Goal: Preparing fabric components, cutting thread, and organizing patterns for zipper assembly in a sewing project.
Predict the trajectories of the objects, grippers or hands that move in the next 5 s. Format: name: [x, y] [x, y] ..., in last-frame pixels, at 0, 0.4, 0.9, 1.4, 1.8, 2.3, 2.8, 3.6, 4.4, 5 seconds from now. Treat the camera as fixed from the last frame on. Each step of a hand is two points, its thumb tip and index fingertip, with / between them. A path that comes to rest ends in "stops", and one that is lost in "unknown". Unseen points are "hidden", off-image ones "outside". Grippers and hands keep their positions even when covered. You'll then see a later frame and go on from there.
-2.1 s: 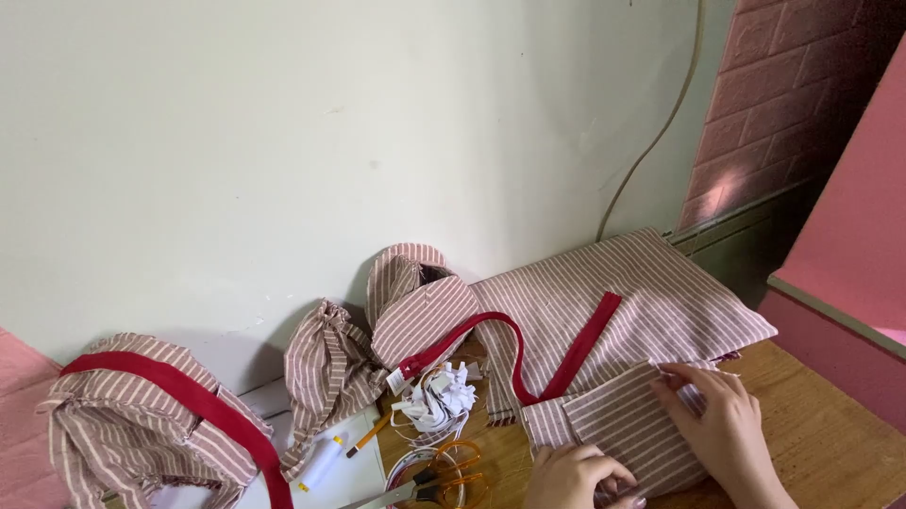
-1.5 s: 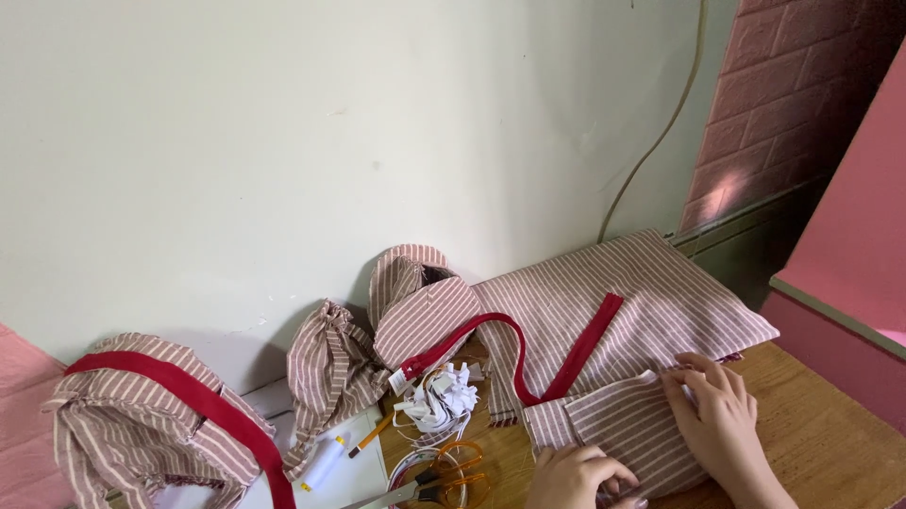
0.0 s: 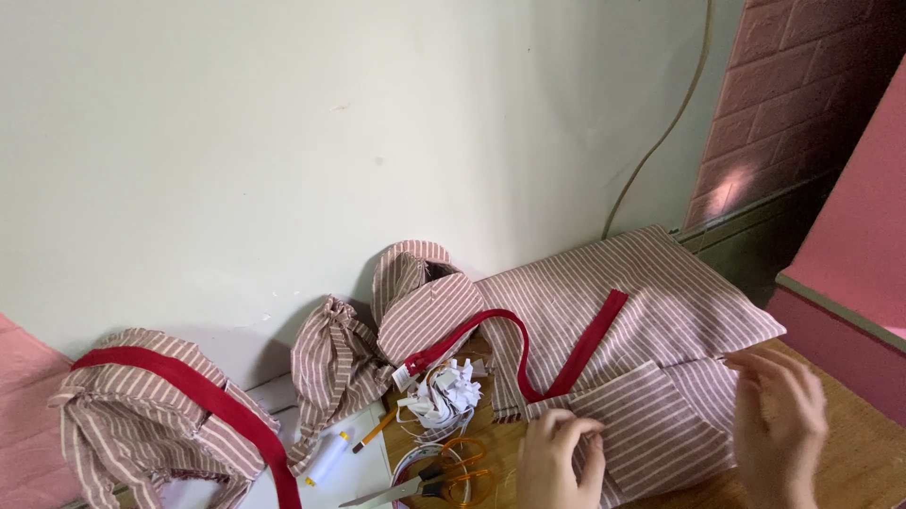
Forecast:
orange-handled scissors: [430, 481] [430, 481] [430, 481] [430, 481] [430, 481] [430, 481] [430, 481] [428, 473] [467, 423] [485, 354]
left hand: [600, 441]/[599, 431] [554, 420]/[567, 402] [568, 425]/[576, 411] [572, 425]/[578, 408] [572, 424]/[579, 412] [568, 412]/[570, 405] [546, 407]/[546, 388] [313, 428]/[308, 417] [257, 440]/[258, 428] [414, 427]/[406, 411]
right hand: [748, 371]/[729, 363] [760, 444]/[749, 428] [768, 467]/[760, 433] [737, 462]/[742, 433] [750, 455]/[745, 440] [679, 337]/[681, 332] [560, 324]/[552, 313] [459, 469]/[441, 455] [506, 427]/[476, 405] [511, 382]/[471, 347]

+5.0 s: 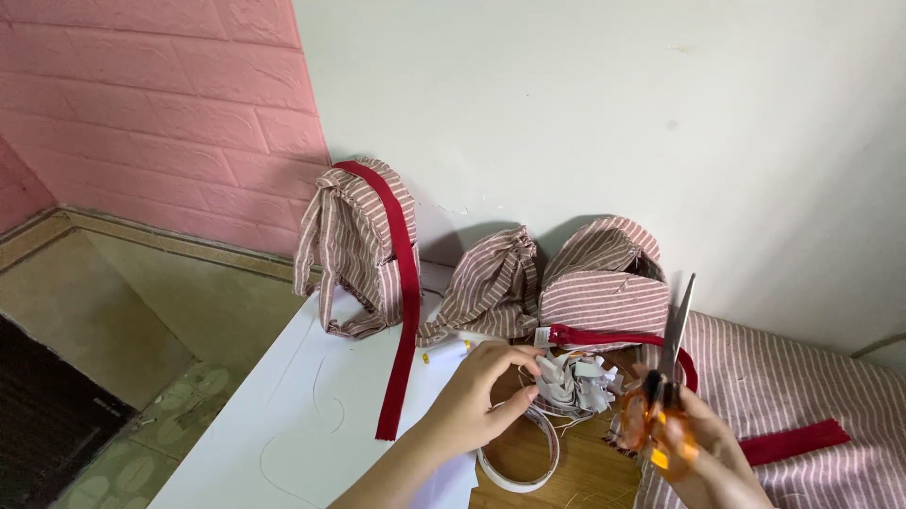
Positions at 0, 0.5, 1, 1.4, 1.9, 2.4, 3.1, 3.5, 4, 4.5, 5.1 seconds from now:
orange-handled scissors: [660, 389] [665, 458] [639, 460] [650, 413] [620, 413] [599, 413] [621, 403] [621, 406] [623, 405] [640, 389] [617, 424]
left hand: [535, 395]/[537, 377] [540, 396]/[546, 376] [542, 399]/[537, 386] [538, 393]/[537, 381] [545, 399]/[555, 378] [561, 415]/[569, 407] [560, 417]/[567, 397] [565, 426]/[561, 414] [563, 417]/[565, 402] [574, 396]/[578, 392] [552, 372]/[558, 358]
right hand: [666, 433]/[634, 368] [702, 470]/[650, 473] [651, 477]/[624, 483] [641, 446]/[629, 418] [576, 434]/[608, 402] [565, 430]/[599, 398] [578, 430]/[607, 402] [578, 429]/[609, 400] [582, 426]/[612, 400] [599, 413]/[624, 389] [613, 449]/[598, 434]

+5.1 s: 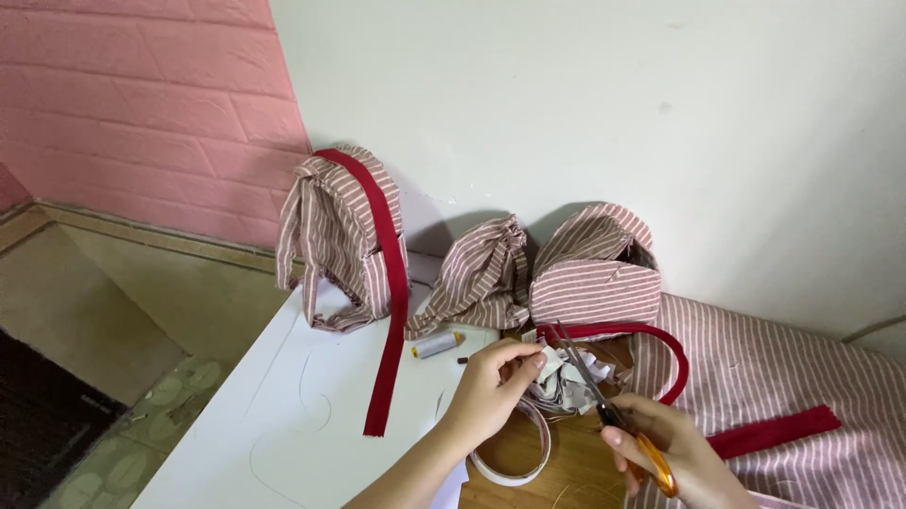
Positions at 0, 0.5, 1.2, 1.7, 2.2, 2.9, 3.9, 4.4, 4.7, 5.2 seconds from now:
orange-handled scissors: [609, 413] [609, 420] [607, 421] [604, 422] [604, 423] [603, 422] [602, 421] [615, 415] [613, 403] [620, 384]
wad of white paper strips: [569, 379] [572, 382] [571, 382] [569, 382] [568, 384] [565, 385] [566, 384] [571, 383] [573, 382] [573, 360]
left hand: [543, 362]/[549, 348] [546, 364]/[551, 352] [549, 366]/[553, 359] [549, 366]/[553, 363] [546, 367]/[553, 363] [545, 368]/[551, 362] [544, 366]/[552, 366] [542, 364]/[548, 361] [537, 360]/[545, 354] [538, 360]/[539, 335]
right hand: [605, 438]/[590, 423] [603, 444]/[594, 426] [601, 449]/[592, 426] [598, 445]/[588, 428] [599, 451]/[589, 428] [599, 453]/[590, 433] [598, 454]/[593, 424] [606, 444]/[602, 419] [608, 431]/[618, 384] [628, 417]/[638, 356]

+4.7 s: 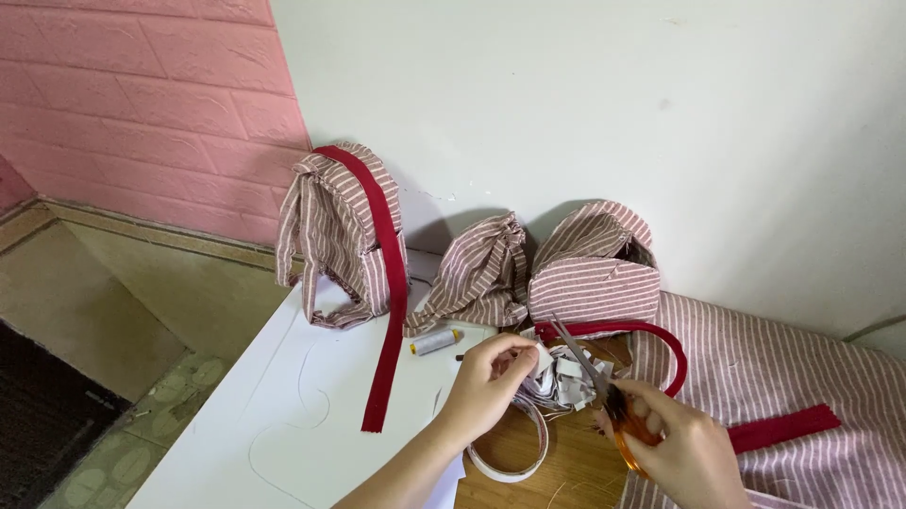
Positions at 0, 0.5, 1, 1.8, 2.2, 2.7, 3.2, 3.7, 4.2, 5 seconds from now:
orange-handled scissors: [612, 400] [619, 382] [610, 364] [600, 366] [590, 370] [574, 352] [569, 355] [581, 365] [578, 367] [589, 365]
wad of white paper strips: [569, 378] [561, 359] stops
left hand: [536, 357]/[544, 351] [537, 357]/[538, 332] [521, 342]/[527, 322] [575, 397]/[579, 372] [567, 384]/[570, 379] [553, 370]/[557, 371] [559, 381]/[552, 377] [567, 387]/[580, 372] [563, 388]/[565, 359] [560, 383]/[580, 372]
right hand: [607, 428]/[617, 382] [626, 414]/[637, 353] [611, 407]/[637, 342] [602, 416]/[586, 371] [596, 413]/[571, 393] [622, 404]/[606, 383] [595, 408]/[579, 394] [600, 398]/[585, 417] [597, 397]/[578, 411] [603, 393]/[579, 409]

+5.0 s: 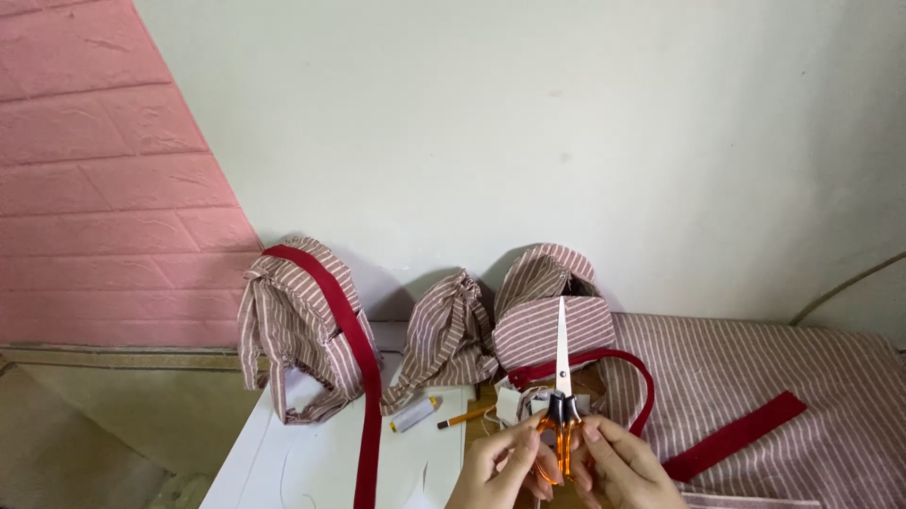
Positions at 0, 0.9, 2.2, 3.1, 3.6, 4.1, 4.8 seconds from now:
orange-handled scissors: [563, 404] [550, 394] [624, 367] [591, 380] [595, 379] [597, 378] [615, 376]
left hand: [536, 430]/[556, 413] [537, 437]/[537, 402] [494, 405]/[512, 405] [503, 405]/[519, 409] [502, 407]/[519, 411] [500, 407]/[518, 411] [486, 400]/[507, 405]
right hand: [583, 429]/[565, 451] [568, 442]/[585, 403] [635, 380]/[617, 409] [591, 394]/[580, 427] [591, 396]/[583, 424] [592, 396]/[582, 424] [617, 403]/[601, 402]

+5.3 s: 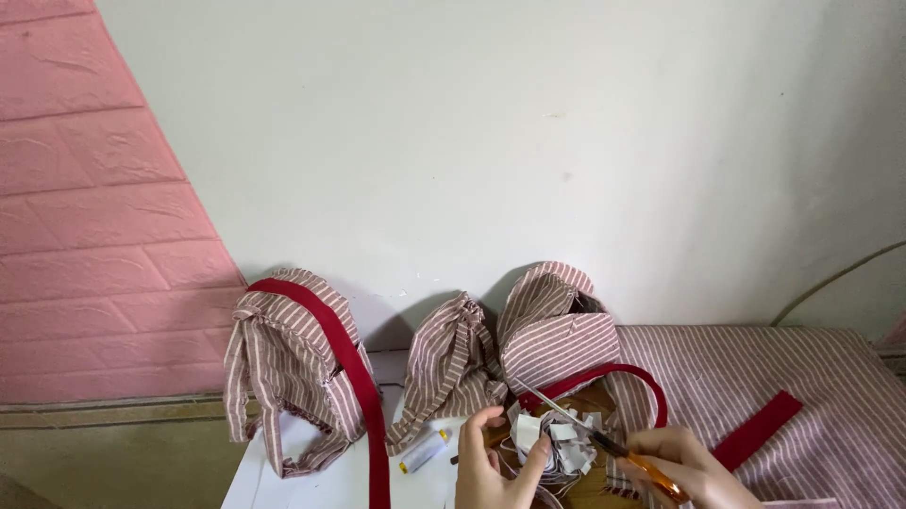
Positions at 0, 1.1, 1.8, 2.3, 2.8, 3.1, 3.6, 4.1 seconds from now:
orange-handled scissors: [609, 445] [606, 457] [604, 459] [604, 459] [600, 457] [607, 449] [635, 398] [627, 397]
left hand: [544, 435]/[505, 412] [523, 430]/[523, 433] [523, 430]/[523, 434] [522, 430]/[522, 433] [522, 432]/[522, 433] [521, 431]/[523, 433] [518, 428]/[520, 427] [516, 430]/[517, 423]
right hand: [617, 456]/[634, 485] [624, 459]/[617, 490] [619, 458]/[624, 495] [610, 465]/[622, 502] [625, 459]/[614, 468] [617, 462]/[620, 495] [638, 421]/[609, 436] [630, 413]/[635, 453]

